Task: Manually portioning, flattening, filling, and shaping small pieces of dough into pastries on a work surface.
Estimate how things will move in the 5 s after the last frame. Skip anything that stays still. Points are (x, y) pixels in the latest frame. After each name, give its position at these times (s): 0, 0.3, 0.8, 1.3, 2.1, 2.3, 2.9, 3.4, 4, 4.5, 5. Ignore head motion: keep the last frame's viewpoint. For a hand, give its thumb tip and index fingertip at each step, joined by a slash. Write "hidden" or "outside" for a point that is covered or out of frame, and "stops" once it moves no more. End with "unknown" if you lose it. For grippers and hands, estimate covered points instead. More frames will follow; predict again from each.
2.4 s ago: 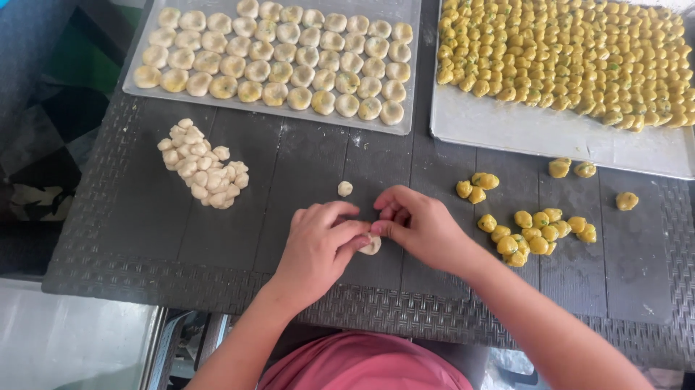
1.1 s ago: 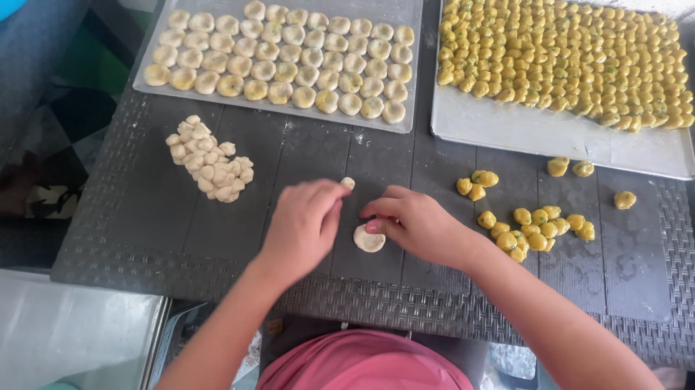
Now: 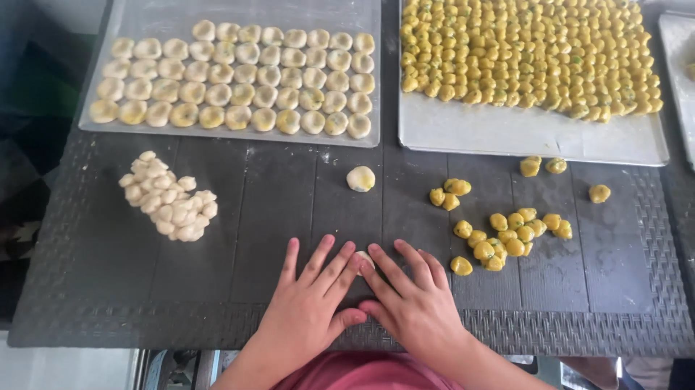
white dough piece: (364, 261) (365, 261) (363, 260) (361, 272) (378, 258) (373, 254) (367, 257) (367, 260) (367, 263) (405, 190) (395, 179)
yellow filling ball: (462, 187) (462, 187) (484, 181) (366, 267) hidden hidden hidden hidden hidden hidden hidden
left hand: (368, 317)/(362, 257) (369, 309)/(361, 253) (360, 290)/(361, 264) (352, 263)/(355, 267) (377, 278)/(372, 263) (386, 272)/(379, 252) (367, 252)/(358, 256) (345, 258)/(339, 256) (326, 264)/(334, 256) (207, 218)/(212, 191) (243, 209)/(246, 197)
right hand: (360, 304)/(361, 263) (420, 231)/(412, 206) (473, 193)/(480, 169) (373, 274)/(368, 255) (386, 270)/(375, 251) (385, 257)/(372, 253) (379, 260)/(374, 241) (363, 253)/(370, 225) (367, 256)/(365, 241) (407, 208)/(407, 195) (377, 268)/(372, 248)

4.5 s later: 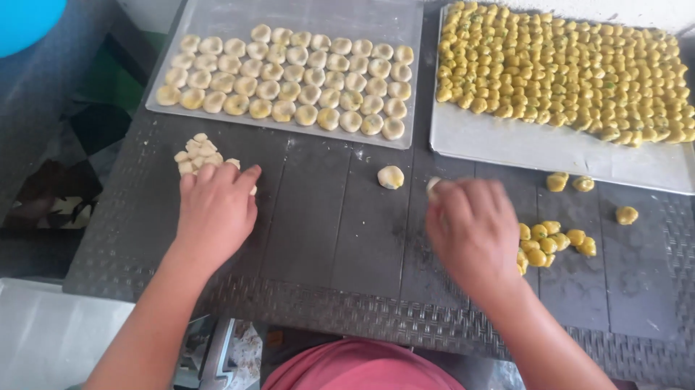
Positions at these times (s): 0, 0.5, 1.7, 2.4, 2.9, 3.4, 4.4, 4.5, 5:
white dough piece: (434, 188) (423, 180) stops
white dough piece: hidden (288, 191) (392, 251) (391, 253) (389, 254) (410, 262) (387, 257) (387, 259) (386, 264)
yellow filling ball with green flecks: (482, 196) (482, 196) (482, 196) (427, 238) hidden hidden hidden hidden hidden
left hand: (248, 197)/(255, 174) (287, 189)/(289, 179) (395, 291)/(394, 239) (386, 244)/(386, 242) (390, 261)/(391, 247) (403, 263)/(411, 246) (390, 249)/(391, 226) (389, 252)/(391, 230) (369, 261)/(383, 245)
right hand: (436, 204)/(437, 191) (405, 255)/(402, 235) (402, 272)/(403, 237) (427, 246)/(426, 229) (400, 250)/(394, 228) (411, 269)/(417, 250) (401, 256)/(394, 233) (397, 255)/(393, 235) (382, 263)/(385, 235)

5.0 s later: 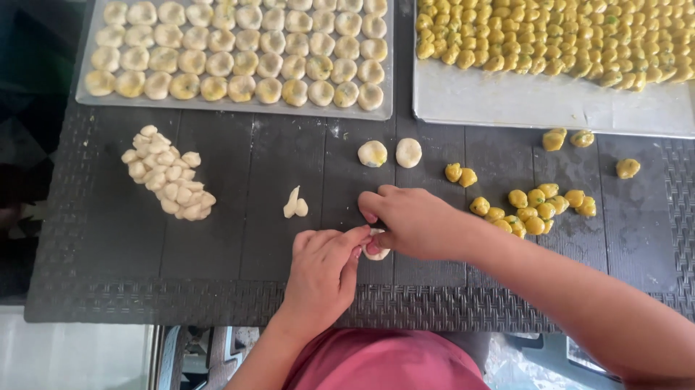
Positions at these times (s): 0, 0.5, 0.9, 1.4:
white dough piece: (375, 247) (368, 250) (327, 156) (327, 156)
small white dough lump: (295, 205) (297, 204) (312, 219) (370, 228)
left hand: (355, 251)/(369, 231) (289, 217)/(303, 198) (312, 231)/(305, 218) (318, 229)/(335, 214)
right hand: (370, 249)/(371, 218) (372, 263)/(366, 246) (326, 216)/(316, 202) (365, 233)/(370, 224)

